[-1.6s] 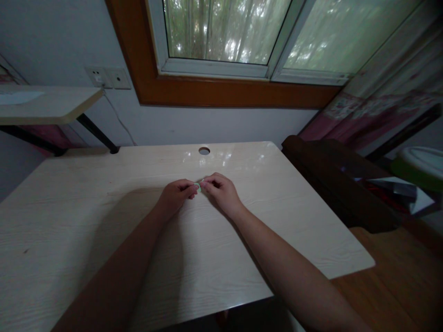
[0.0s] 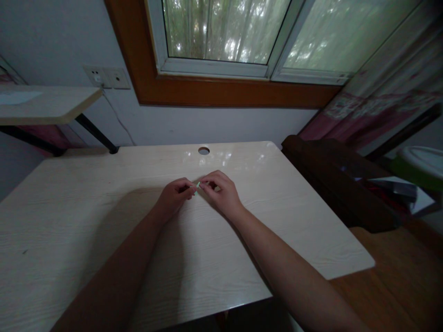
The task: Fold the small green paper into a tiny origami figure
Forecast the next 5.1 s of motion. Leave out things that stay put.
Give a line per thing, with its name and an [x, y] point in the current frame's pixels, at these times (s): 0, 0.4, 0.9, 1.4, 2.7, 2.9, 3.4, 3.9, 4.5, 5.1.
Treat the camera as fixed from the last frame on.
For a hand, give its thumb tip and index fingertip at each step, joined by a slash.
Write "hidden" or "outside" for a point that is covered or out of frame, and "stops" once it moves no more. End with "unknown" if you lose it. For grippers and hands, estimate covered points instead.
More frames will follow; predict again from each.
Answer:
left hand: [196, 189]/[196, 193] [196, 188]/[196, 190] [197, 188]/[196, 189] [197, 187]/[195, 188] [196, 188]/[196, 188] [196, 188]/[195, 188] [197, 187]/[197, 185] [196, 187]/[195, 181] stops

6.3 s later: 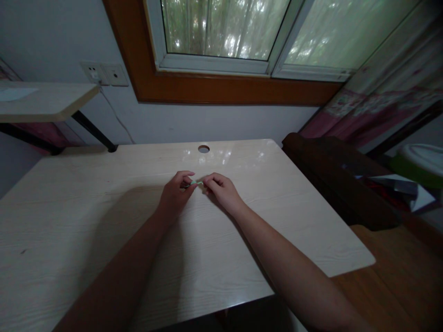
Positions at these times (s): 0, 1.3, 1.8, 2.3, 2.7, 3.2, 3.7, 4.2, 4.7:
left hand: [195, 185]/[194, 175] [194, 182]/[191, 175] [194, 183]/[192, 175] [194, 182]/[193, 180] stops
right hand: [205, 180]/[204, 185] [205, 182]/[204, 182] [200, 187]/[199, 180] [200, 188]/[197, 184] [201, 188]/[198, 185] [202, 185]/[199, 185] stops

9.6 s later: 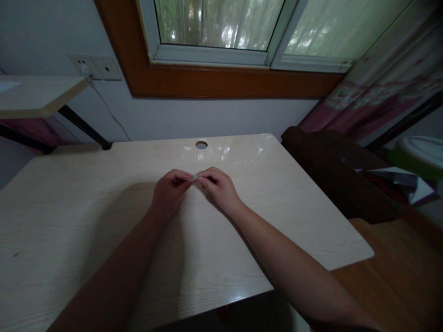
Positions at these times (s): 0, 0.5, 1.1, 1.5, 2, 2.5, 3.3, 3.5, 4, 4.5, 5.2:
left hand: [195, 181]/[191, 180] [195, 179]/[190, 177] [195, 181]/[189, 178] [194, 181]/[185, 172] [192, 182]/[183, 173] [195, 180]/[192, 182] [194, 185]/[186, 190] [194, 185]/[186, 190] [194, 180]/[192, 180] [197, 183]/[194, 184] [188, 175]/[188, 175]

